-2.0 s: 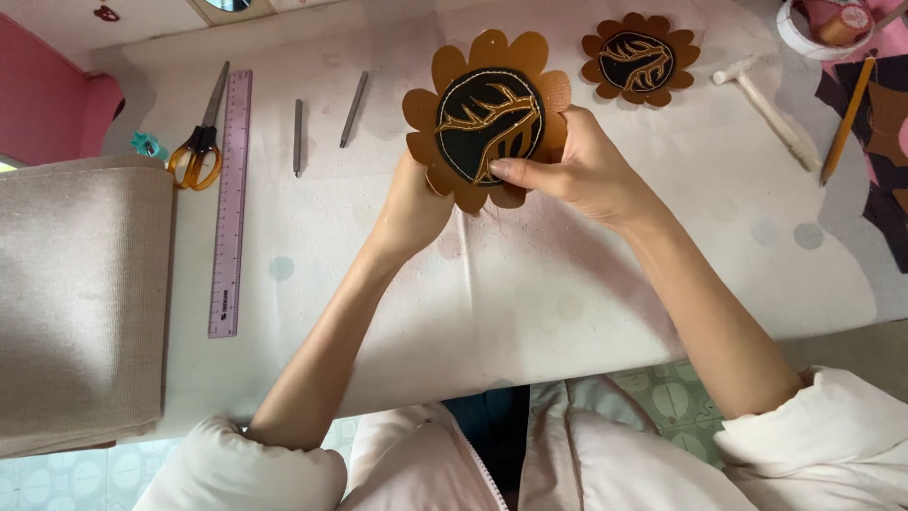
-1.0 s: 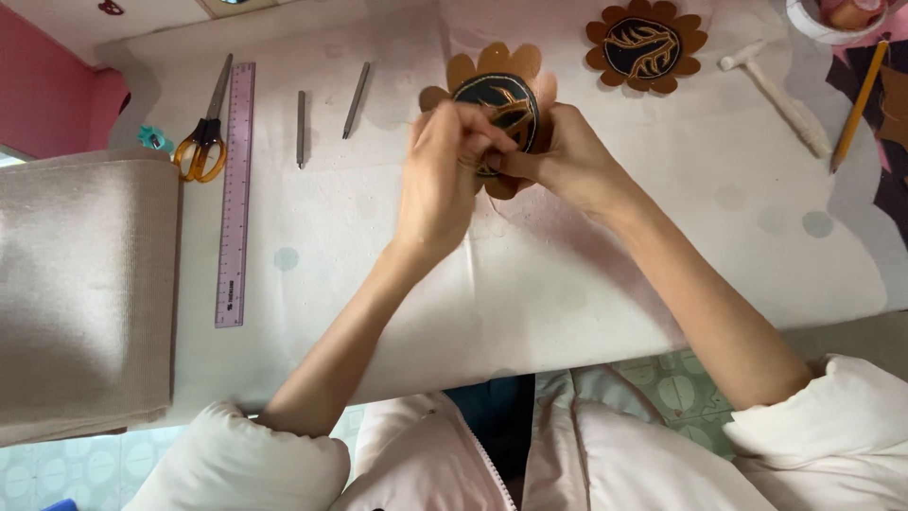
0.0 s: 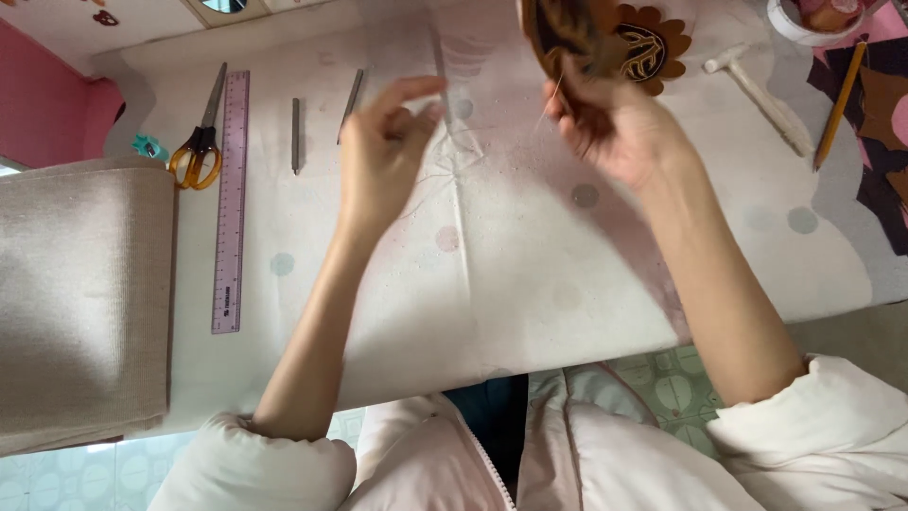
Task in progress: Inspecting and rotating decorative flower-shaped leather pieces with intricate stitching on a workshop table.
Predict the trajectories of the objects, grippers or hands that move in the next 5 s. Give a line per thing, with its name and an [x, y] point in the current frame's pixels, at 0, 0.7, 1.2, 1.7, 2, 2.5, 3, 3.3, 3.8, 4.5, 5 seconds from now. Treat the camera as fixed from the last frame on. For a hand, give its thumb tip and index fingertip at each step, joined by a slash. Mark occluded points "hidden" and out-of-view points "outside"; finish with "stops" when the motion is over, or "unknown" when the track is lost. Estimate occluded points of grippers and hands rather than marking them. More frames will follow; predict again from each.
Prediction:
brown leather flower with black stitched center: [567, 31] [496, 94] [497, 101] [546, 64] [579, 36] [560, 52] [502, 83] [497, 90] [466, 131] [473, 113] [494, 88]
left hand: [440, 107]/[443, 87] [488, 138]/[488, 138] [473, 142]/[466, 152] [509, 155]/[518, 178] [486, 165]/[495, 193] [424, 148]/[415, 93] [458, 133]/[470, 138] [469, 137]/[460, 150] [458, 144]/[458, 156] [460, 144]/[453, 164] [442, 146]/[445, 143]
right hand: [560, 73]/[556, 87] [493, 129]/[489, 126] [483, 134]/[479, 125] [522, 80]/[547, 46] [558, 58]/[570, 54] [561, 69]/[551, 75] [504, 103]/[508, 107] [499, 106]/[508, 117] [476, 140]/[468, 119] [481, 130]/[510, 158] [499, 112]/[499, 110]

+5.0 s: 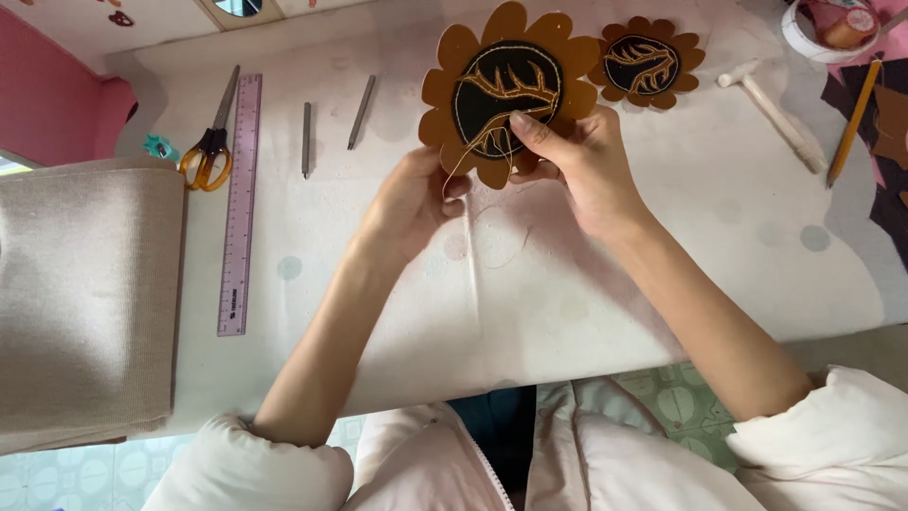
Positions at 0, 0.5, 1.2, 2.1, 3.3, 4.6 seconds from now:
brown leather flower with black stitched center: [508, 97] [501, 131] [612, 38] [540, 84] [531, 79] [539, 85]
left hand: [453, 152]/[456, 150] [428, 123]/[428, 128] [129, 132]/[140, 154] [459, 130]/[497, 108] [494, 151]/[516, 139] [499, 152]/[516, 143]
right hand: [512, 120]/[512, 118] [499, 151]/[492, 125] [588, 69]/[574, 58] [545, 125]/[507, 112] [534, 126]/[523, 139] [524, 135]/[516, 124]

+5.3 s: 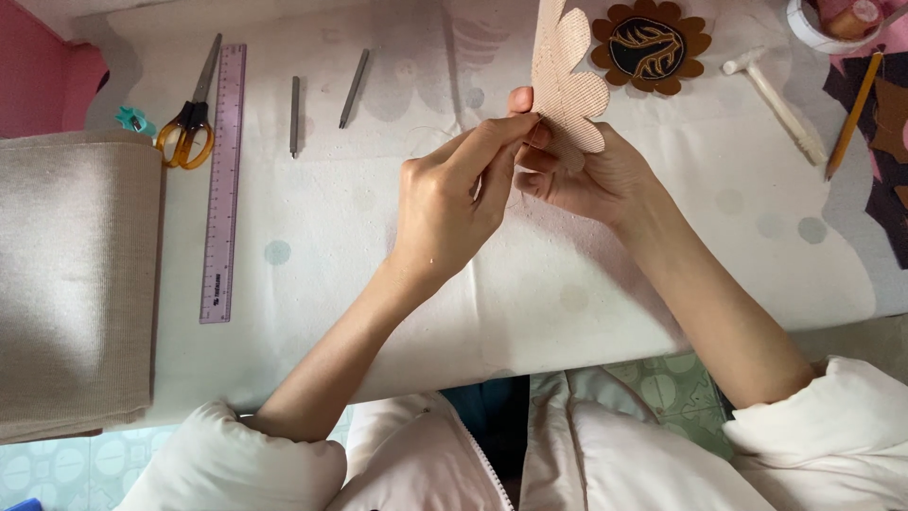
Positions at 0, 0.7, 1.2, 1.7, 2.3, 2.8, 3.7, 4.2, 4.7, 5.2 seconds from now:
brown leather flower with black stitched center: [565, 74] [528, 69] [534, 66] [533, 72] [539, 80] [527, 74] [522, 72] [501, 98] [637, 15] [623, 4]
left hand: [512, 141]/[531, 126] [491, 131]/[485, 159] [464, 159]/[492, 157] [472, 145]/[489, 160] [479, 158]/[484, 162] [469, 155]/[476, 129] [426, 102]/[446, 56] [501, 123]/[502, 127] [372, 67]/[384, 70] [343, 44]/[361, 41]
right hand: [535, 123]/[527, 109] [535, 120]/[581, 169] [545, 108]/[536, 113] [536, 113]/[532, 114] [522, 116]/[532, 114] [528, 115]/[523, 105] [507, 117]/[522, 121] [485, 144]/[509, 146] [625, 31]/[639, 15] [601, 44]/[621, 30]

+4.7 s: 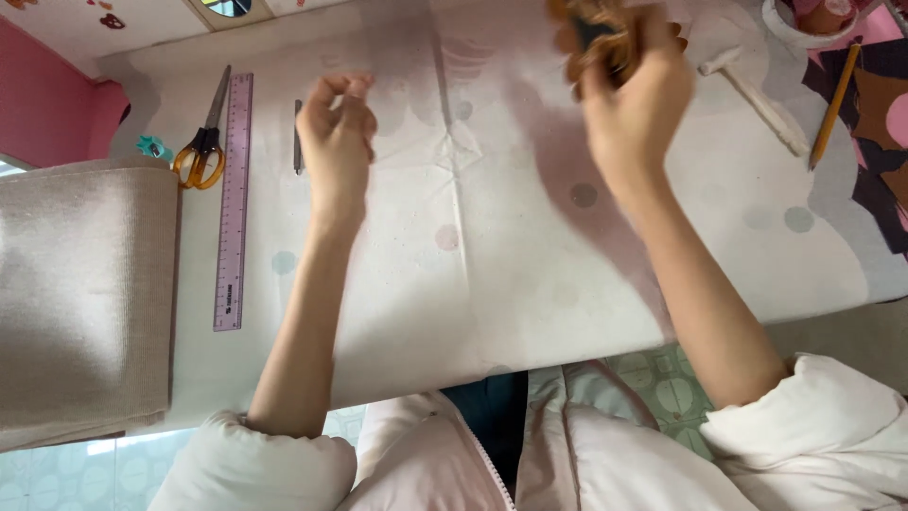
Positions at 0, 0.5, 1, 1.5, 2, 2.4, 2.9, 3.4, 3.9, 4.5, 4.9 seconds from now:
brown leather flower with black stitched center: [603, 31] [592, 22] [506, 84] [480, 120] [479, 116] [479, 118] [477, 121] [475, 106] [521, 64] [510, 67] [496, 71]
sewing needle with gold thread: hidden hidden [498, 129] hidden hidden hidden hidden hidden [485, 126] [481, 121] [477, 118]
left hand: [362, 92]/[373, 94] [334, 73]/[351, 69] [489, 138]/[492, 125] [470, 163]/[443, 167] [453, 169]/[435, 168] [449, 175]/[429, 168] [460, 162]/[438, 167] [449, 137]/[442, 153] [478, 131]/[488, 162] [378, 115]/[380, 66] [463, 131]/[466, 133]
right hand: [594, 46]/[604, 31] [572, 59]/[594, 44] [525, 130]/[512, 130] [488, 145]/[493, 128] [488, 142]/[502, 154] [489, 135]/[500, 123] [484, 136]/[493, 120] [484, 130]/[494, 125] [512, 93]/[533, 100] [518, 92]/[524, 83] [503, 103]/[511, 91]

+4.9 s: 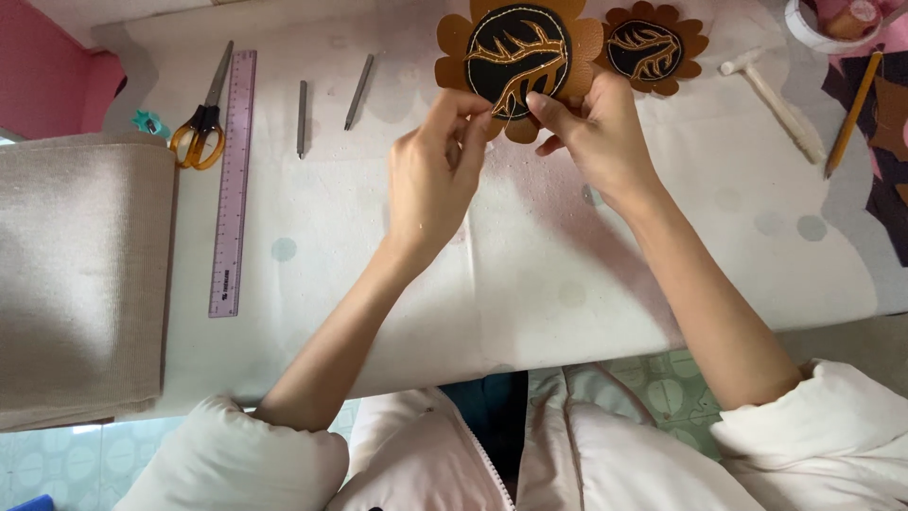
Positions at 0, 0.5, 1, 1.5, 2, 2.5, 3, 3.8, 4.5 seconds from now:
brown leather flower with black stitched center: [518, 60] [506, 70] [505, 73] [469, 106] [480, 95] [500, 72] [524, 73] [587, 31] [564, 63]
sewing needle with gold thread: [498, 108] [492, 115] [495, 117] hidden hidden hidden hidden hidden [529, 121]
left hand: [482, 121]/[485, 122] [484, 132]/[481, 135] [485, 134]/[485, 137] [474, 146]/[477, 138] [485, 134]/[463, 154] [468, 142]/[456, 145] [382, 76]/[395, 63] [119, 49]/[122, 39] [509, 131]/[520, 126]
right hand: [523, 94]/[532, 82] [518, 104]/[526, 94] [514, 104]/[521, 97] [507, 138]/[486, 122] [508, 129]/[538, 142] [513, 117]/[508, 96] [522, 119]/[508, 104] [576, 63]/[574, 54] [570, 102]/[505, 110]

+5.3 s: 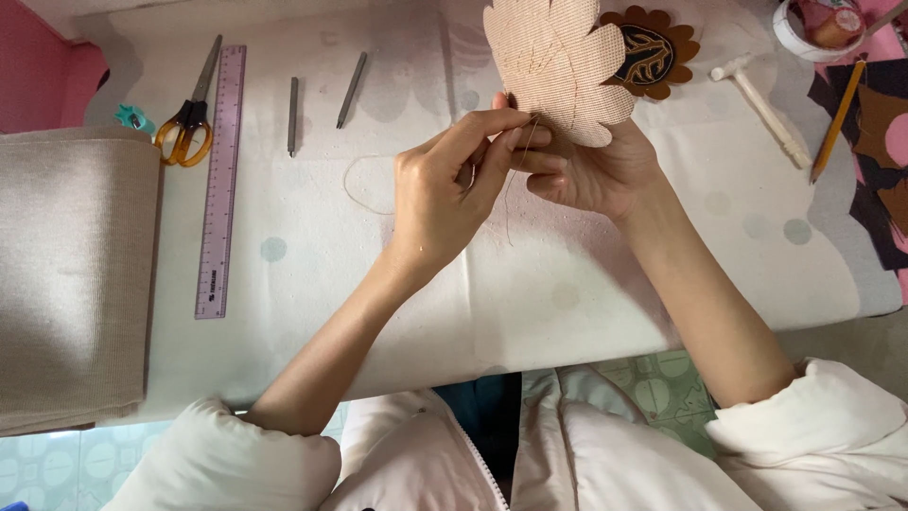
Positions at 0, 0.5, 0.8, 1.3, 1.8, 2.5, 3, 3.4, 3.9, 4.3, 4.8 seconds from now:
brown leather flower with black stitched center: [556, 65] [551, 65] [510, 81] [499, 89] [503, 88] [499, 90] [502, 93] [503, 88] [494, 91] [497, 85] [476, 111]
left hand: [510, 133]/[523, 123] [512, 132]/[522, 125] [466, 139]/[478, 158] [477, 132]/[479, 148] [485, 123]/[487, 140] [489, 125]/[491, 137] [498, 137]/[480, 148] [480, 127]/[474, 152] [477, 133]/[466, 158] [380, 69]/[376, 38] [496, 121]/[498, 124]
right hand: [565, 108]/[511, 110] [545, 114]/[503, 103] [526, 113]/[529, 99] [521, 124]/[510, 99] [518, 124]/[496, 111] [523, 124]/[505, 108] [521, 115]/[501, 102] [522, 105]/[510, 93] [513, 112]/[500, 99] [513, 100]/[525, 103] [493, 125]/[537, 144]

